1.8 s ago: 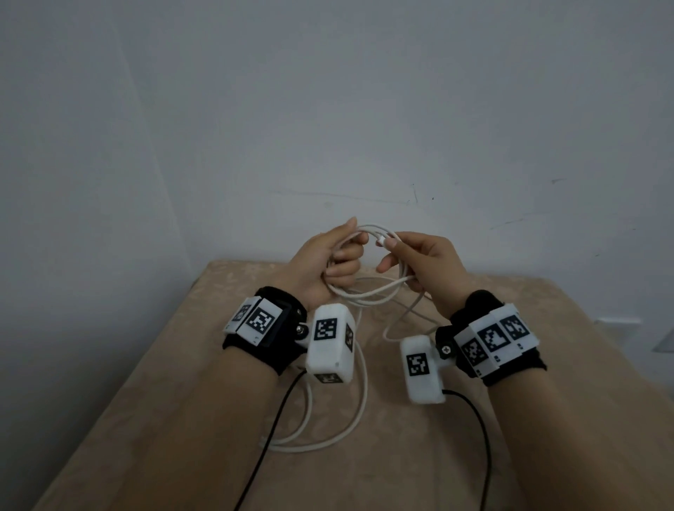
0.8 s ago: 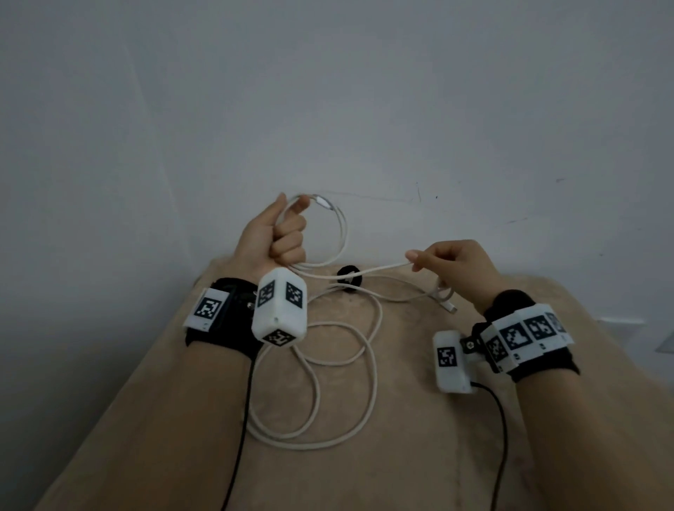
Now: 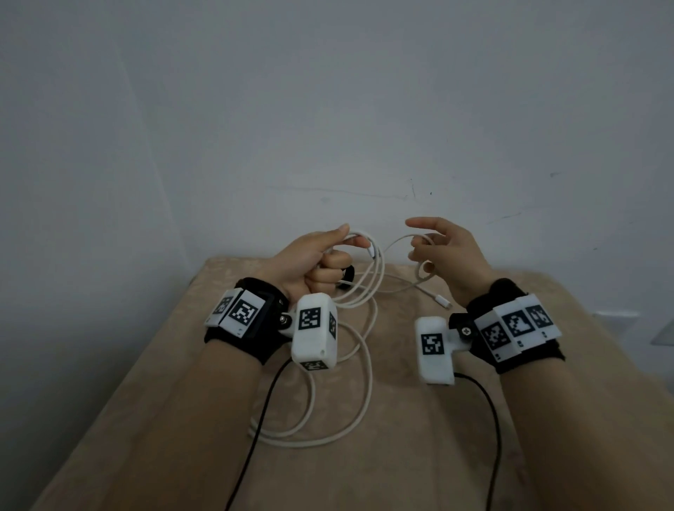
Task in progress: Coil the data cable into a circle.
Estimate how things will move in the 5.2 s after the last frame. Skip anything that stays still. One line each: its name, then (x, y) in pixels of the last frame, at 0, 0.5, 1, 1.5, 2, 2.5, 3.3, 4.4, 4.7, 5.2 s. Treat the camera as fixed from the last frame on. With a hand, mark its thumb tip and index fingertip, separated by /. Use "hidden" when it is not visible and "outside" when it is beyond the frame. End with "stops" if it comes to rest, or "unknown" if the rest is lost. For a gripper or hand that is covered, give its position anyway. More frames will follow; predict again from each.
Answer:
white data cable: (363, 290) (357, 281) (345, 280) (332, 267) (328, 268) (356, 285) (356, 274) (339, 255) (326, 247) (339, 244)
left hand: (347, 226)/(367, 246) (343, 221)/(359, 239) (337, 221)/(352, 240) (304, 192)/(332, 204) (293, 191)/(321, 204) (336, 213)/(360, 236) (363, 227)/(375, 255) (337, 205)/(345, 214) (305, 201)/(322, 199) (323, 200)/(330, 206)
right hand: (412, 252)/(405, 225) (392, 274)/(383, 200) (406, 238)/(404, 224) (417, 238)/(404, 230) (392, 263)/(384, 255) (411, 233)/(418, 247) (397, 225)/(381, 216) (332, 263)/(328, 226) (342, 238)/(346, 247) (349, 279)/(350, 296)

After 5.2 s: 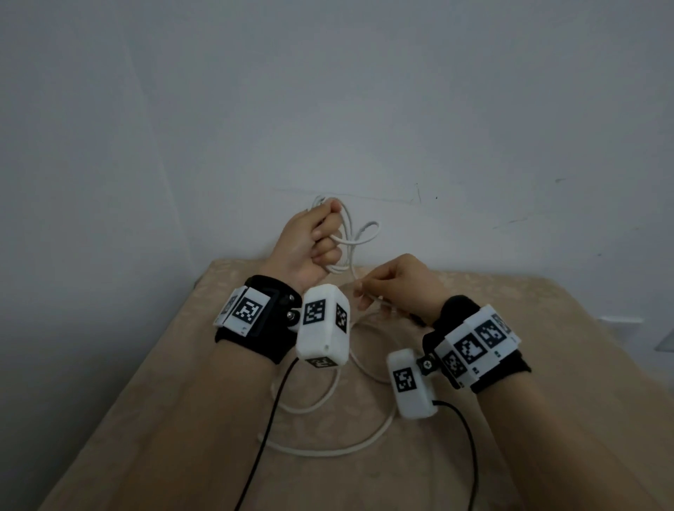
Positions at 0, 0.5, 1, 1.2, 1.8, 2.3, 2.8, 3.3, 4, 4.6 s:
white data cable: (347, 248) (314, 243) (320, 243) (330, 249) (349, 263) (352, 270) (374, 286) (372, 286) (366, 253) (324, 237)
left hand: (330, 203)/(338, 210) (295, 203)/(303, 211) (305, 190)/(318, 209) (313, 187)/(320, 211) (332, 195)/(323, 221) (339, 216)/(328, 237) (372, 247)/(350, 265) (368, 231)/(361, 250) (329, 200)/(333, 221) (268, 184)/(273, 208)
right hand: (355, 283)/(356, 299) (416, 255)/(420, 256) (350, 255)/(343, 276) (337, 272)/(340, 293) (402, 251)/(405, 249) (398, 254)/(404, 253) (384, 254)/(384, 236) (384, 254)/(390, 259) (391, 232)/(397, 245) (403, 260)/(405, 247)

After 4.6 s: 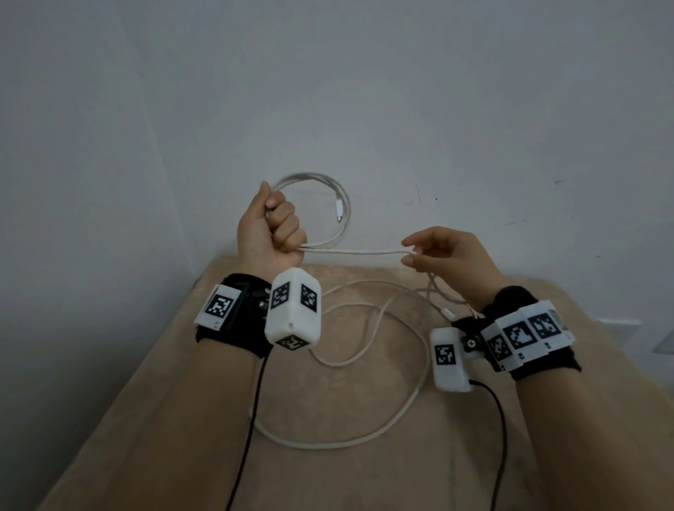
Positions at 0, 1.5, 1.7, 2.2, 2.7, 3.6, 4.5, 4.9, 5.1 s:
white data cable: (324, 237) (381, 281) (376, 309) (382, 302) (391, 294) (387, 273) (340, 246) (345, 264) (359, 277)
left hand: (269, 185)/(273, 208) (359, 235)/(365, 255) (359, 235)/(376, 249) (376, 241)/(371, 263) (375, 234)/(369, 264) (369, 200)/(369, 226) (306, 182)/(307, 209) (318, 195)/(312, 219) (341, 205)/(331, 230)
right hand: (403, 261)/(405, 247) (404, 225)/(408, 247) (378, 255)/(396, 276) (390, 245)/(406, 270) (399, 233)/(413, 260) (412, 206)/(393, 236) (374, 272)/(377, 282) (437, 233)/(438, 231) (437, 235)/(437, 233)

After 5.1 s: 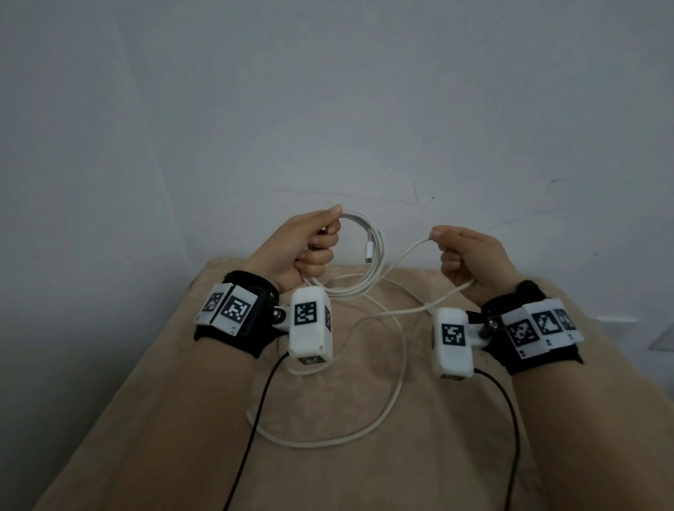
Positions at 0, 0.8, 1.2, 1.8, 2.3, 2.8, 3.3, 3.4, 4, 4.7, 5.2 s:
white data cable: (356, 276) (361, 283) (362, 281) (367, 271) (362, 275) (355, 273) (332, 233) (325, 228) (320, 224) (318, 231) (333, 243)
left hand: (337, 205)/(327, 229) (351, 217)/(336, 238) (353, 215)/(340, 235) (370, 205)/(357, 235) (344, 189)/(363, 240) (343, 212)/(351, 234) (307, 197)/(314, 209) (296, 193)/(305, 204) (273, 183)/(280, 195) (277, 185)/(279, 196) (302, 190)/(302, 203)
right hand: (433, 234)/(433, 232) (451, 211)/(424, 208) (440, 202)/(418, 199) (402, 194)/(386, 196) (362, 220)/(356, 216) (342, 240)/(333, 225) (332, 253)/(314, 241) (333, 254)/(313, 244) (347, 255)/(329, 256) (377, 250)/(397, 275) (391, 252)/(431, 268)

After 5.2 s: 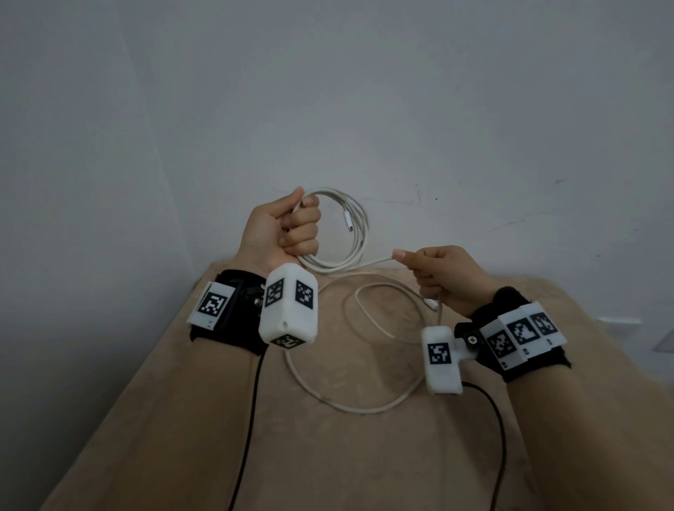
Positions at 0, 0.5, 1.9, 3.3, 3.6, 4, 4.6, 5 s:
white data cable: (337, 244) (344, 256) (367, 275) (359, 266) (356, 264) (352, 246) (335, 238) (332, 239)
left hand: (306, 191)/(306, 204) (316, 199)/(316, 213) (355, 220)/(349, 235) (361, 204)/(358, 234) (340, 188)/(354, 233) (346, 193)/(359, 228) (321, 198)/(331, 214) (310, 195)/(317, 208)
right hand: (394, 253)/(435, 270) (408, 247)/(423, 255) (422, 227)/(398, 240) (376, 216)/(356, 219) (363, 229)/(349, 241) (341, 241)/(327, 244) (340, 254)/(317, 246) (336, 263)/(336, 284)

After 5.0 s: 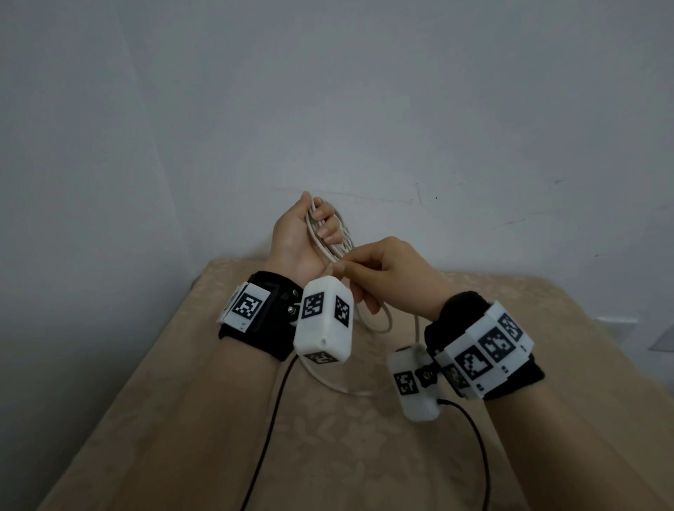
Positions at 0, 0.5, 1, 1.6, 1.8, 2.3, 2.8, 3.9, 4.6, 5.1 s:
white data cable: (333, 237) (333, 237) (319, 226) (322, 230) (328, 236) (362, 265) (374, 272) (376, 272) (359, 265) (355, 257)
left hand: (310, 193)/(318, 207) (298, 190)/(302, 205) (278, 188)/(276, 200) (295, 199)/(301, 202) (304, 200)/(313, 207) (345, 215)/(350, 228) (363, 220)/(359, 234) (373, 239)/(367, 253) (356, 190)/(362, 244) (374, 203)/(358, 239)
right hand: (336, 261)/(336, 283) (345, 265)/(345, 290) (359, 258)/(377, 288) (393, 254)/(423, 271) (406, 246)/(444, 263) (413, 239)/(423, 251) (418, 232)/(439, 255) (418, 210)/(394, 230) (375, 211)/(362, 244) (350, 233)/(346, 264)

